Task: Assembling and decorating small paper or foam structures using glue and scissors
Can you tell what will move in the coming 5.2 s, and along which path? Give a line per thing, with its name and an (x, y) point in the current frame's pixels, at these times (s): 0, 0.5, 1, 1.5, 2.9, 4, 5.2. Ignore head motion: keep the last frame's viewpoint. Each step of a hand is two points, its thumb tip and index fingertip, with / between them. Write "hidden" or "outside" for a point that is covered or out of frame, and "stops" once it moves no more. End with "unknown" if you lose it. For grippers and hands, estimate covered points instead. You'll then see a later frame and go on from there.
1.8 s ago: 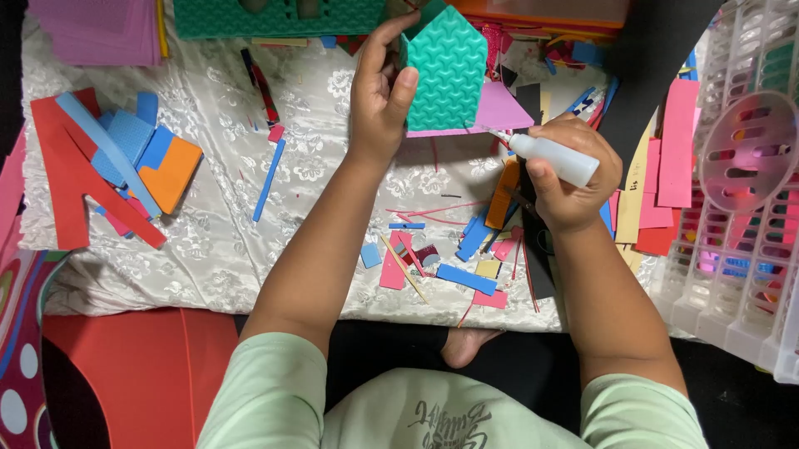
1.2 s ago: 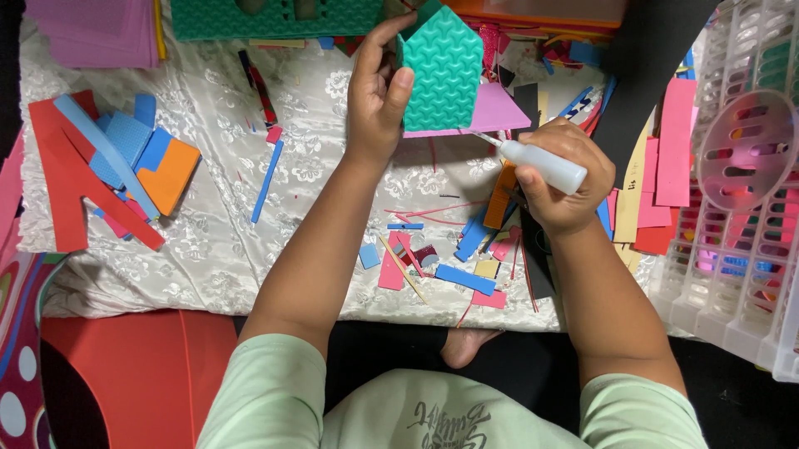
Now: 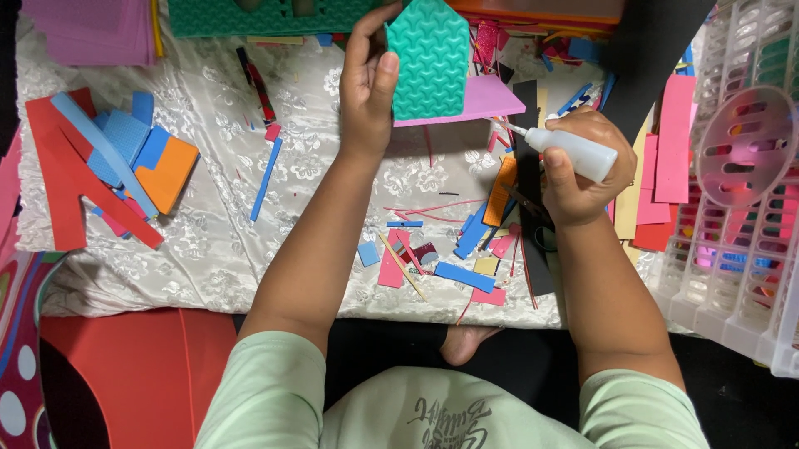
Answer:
green foam house on pink base: (434, 69) (429, 65) (424, 64) (444, 69) (400, 50) (401, 47) (449, 103)
white glue bottle: (572, 151) (596, 144) (617, 137) (549, 159) (609, 66) hidden (591, 88)
colorful patterned strip with black back: (531, 187) (531, 187) (531, 187) (531, 187) (531, 187) (569, 158) (638, 237)
left hand: (393, 60)/(396, 9) (387, 57)/(387, 6) (381, 52)/(379, 5) (405, 62)/(397, 9) (345, 46)/outside (317, 21)/(374, 6) (418, 63)/(432, 73)
right hand: (550, 150)/(553, 129) (575, 143)/(579, 123) (598, 131)/(605, 117) (525, 162)/(529, 134) (606, 78)/(650, 42) (594, 92)/(592, 66) (525, 189)/(512, 182)

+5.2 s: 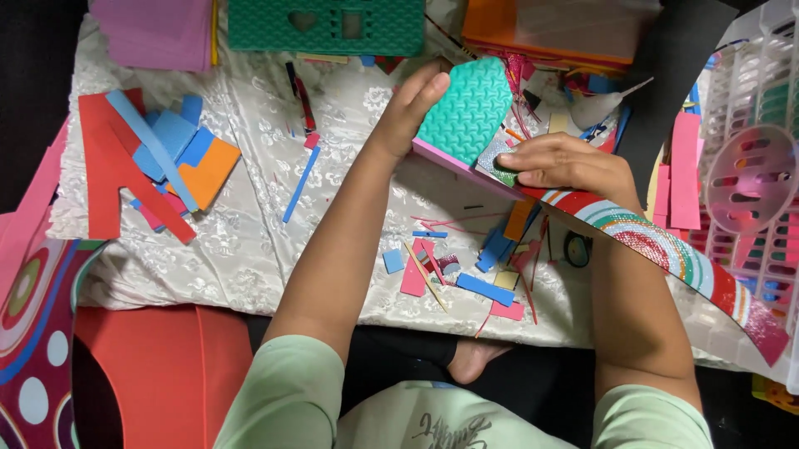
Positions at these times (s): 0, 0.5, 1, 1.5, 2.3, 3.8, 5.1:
colorful patterned strip with black back: (643, 237) (648, 234) (651, 234) (613, 224) (613, 221) (593, 227) (585, 233)
right hand: (537, 196)/(524, 190) (511, 191)/(503, 190) (517, 187)/(497, 183) (514, 184)/(496, 177) (512, 182)/(497, 172) (530, 200)/(505, 182) (519, 203)/(491, 185)

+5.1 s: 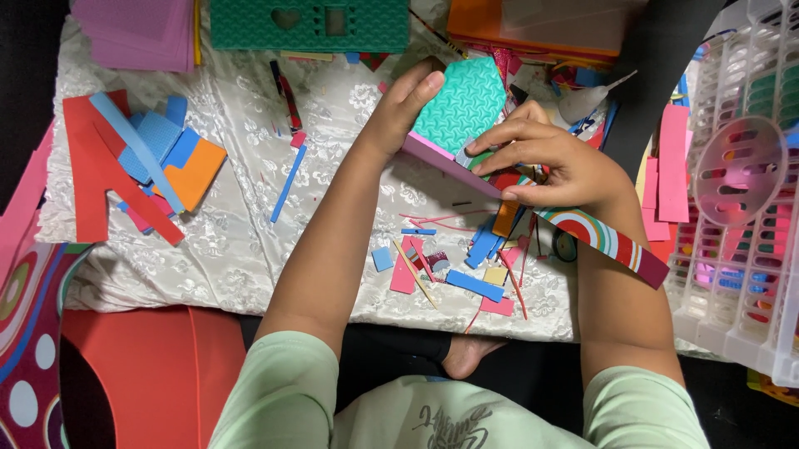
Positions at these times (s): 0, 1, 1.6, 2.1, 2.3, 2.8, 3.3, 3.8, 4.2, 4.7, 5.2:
green foam house on pink base: (459, 112) (428, 69) (476, 105) (489, 120) (494, 121) (487, 115) (480, 118) (474, 111) stops
white glue bottle: (581, 104) (581, 104) (581, 104) (581, 104) (581, 104) (606, 81) (743, 113) (574, 118) (541, 131) (546, 133) (557, 130)
colorful patterned strip with black back: (577, 224) (620, 117) (553, 36) (551, 48) (551, 70) (538, 85) (506, 79) (329, 107) stops
left hand: (433, 79)/(444, 91) (372, 60)/(405, 46) (420, 88)/(440, 48) (455, 107)/(455, 111) (461, 111)/(453, 119) (458, 111)/(469, 100) (447, 109)/(455, 102) (443, 120)/(436, 119) stops
right hand: (510, 197)/(483, 180) (555, 139)/(558, 96) (522, 133)/(518, 127) (528, 124)/(538, 90) (659, 77)/(707, 45) (607, 90)/(621, 78) (768, 141)/(755, 94) (560, 117)/(554, 99) (515, 130)/(514, 114) (517, 129)/(518, 114) (531, 125)/(527, 114)

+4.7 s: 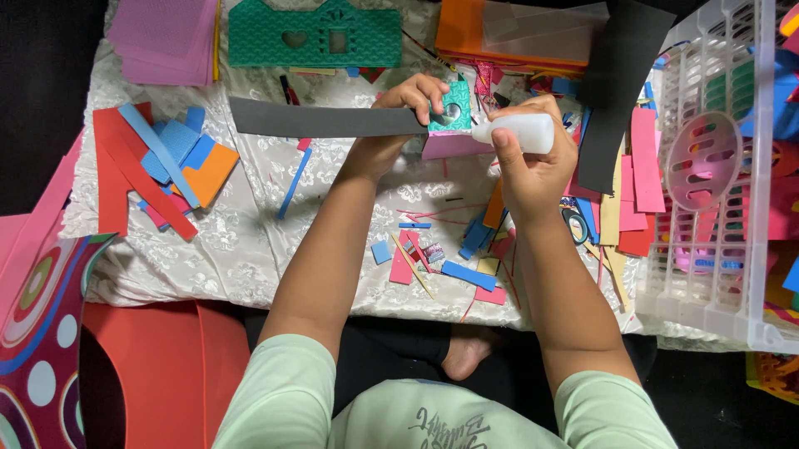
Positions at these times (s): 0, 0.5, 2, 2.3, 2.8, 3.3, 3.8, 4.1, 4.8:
white glue bottle: (518, 133) (527, 131) (594, 116) (614, 115) (633, 112) (662, 101) (554, 97) hidden hidden
colorful patterned strip with black back: (328, 121) (327, 121) (325, 119) (325, 119) (325, 120) (325, 119) (458, 42) (534, 94) (539, 103)
left hand: (428, 123)/(422, 126) (428, 123)/(422, 127) (428, 119)/(420, 125) (428, 119)/(420, 125) (427, 122)/(420, 127) (426, 123)/(421, 126) (432, 120)/(442, 113) (436, 126)/(445, 115) (442, 117)/(460, 112)
right hand: (492, 130)/(493, 118) (504, 126)/(501, 118) (578, 108)/(572, 109) (602, 107)/(590, 106) (625, 103)/(616, 103) (655, 92)/(652, 85) (555, 105)/(570, 84) (581, 93)/(599, 71) (546, 106)/(543, 106)

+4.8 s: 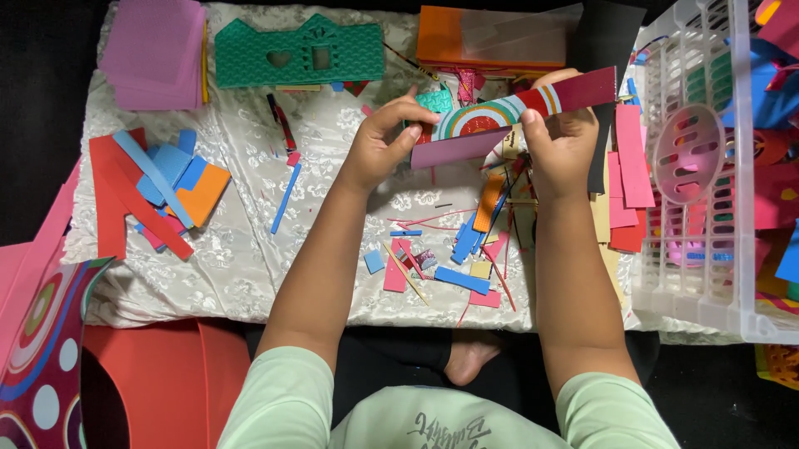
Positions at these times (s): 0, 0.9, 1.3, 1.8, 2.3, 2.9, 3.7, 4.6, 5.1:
green foam house on pink base: (447, 127) (448, 127) (448, 126) (449, 126) (452, 124) (455, 120) (449, 117) (454, 120) (457, 103)
colorful patterned strip with black back: (514, 107) (510, 114) (513, 114) (511, 119) (512, 113) (505, 121) (510, 118) (498, 71) (461, 12)
left hand: (422, 127)/(439, 121) (436, 134)/(441, 126) (429, 138)/(434, 129) (431, 138)/(433, 129) (433, 128)/(451, 130) (456, 140)/(454, 133) (454, 139)/(458, 133) (434, 120)/(435, 102) (416, 102)/(406, 66)
right hand: (522, 110)/(520, 110) (515, 115)/(518, 112) (525, 122)/(531, 103) (524, 127)/(531, 109) (516, 117)/(529, 91) (507, 108)/(513, 119) (492, 115)/(510, 101) (476, 132)/(507, 84) (469, 132)/(515, 81)

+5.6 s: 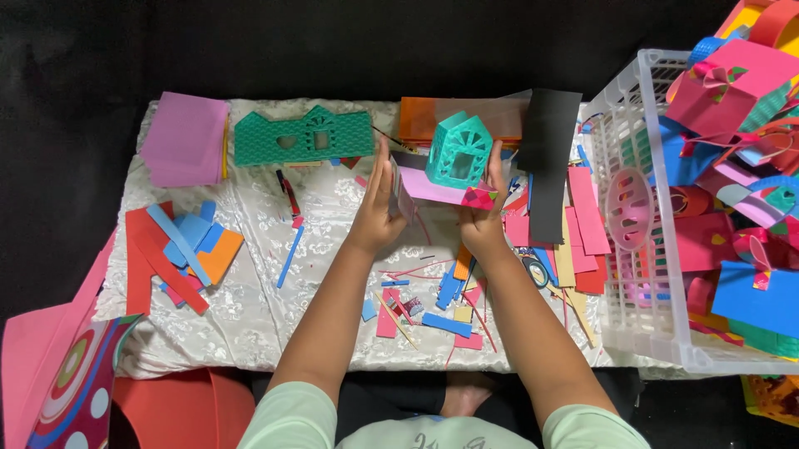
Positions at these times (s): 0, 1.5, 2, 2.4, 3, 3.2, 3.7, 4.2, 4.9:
green foam house on pink base: (454, 160) (394, 222) (422, 241) (412, 231) (408, 231) (410, 232) (407, 231) (404, 231) (401, 234)
colorful patterned strip with black back: (399, 193) (405, 251) (414, 281) (412, 261) (408, 261) (410, 262) (409, 266) stops
black-handled scissors: hidden (513, 255) (516, 260) (509, 273) (432, 310) (432, 311) (430, 306) stops
left hand: (411, 198)/(391, 158) (391, 271)/(390, 266) (393, 288)/(395, 285) (390, 272)/(396, 266) (386, 271)/(392, 264) (386, 273)/(393, 265) stops
right hand: (455, 189)/(494, 153) (514, 276)/(522, 264) (519, 275)/(530, 267) (511, 289)/(513, 275) (431, 326)/(431, 328) (429, 324)/(430, 329) (425, 317)/(426, 320) stops

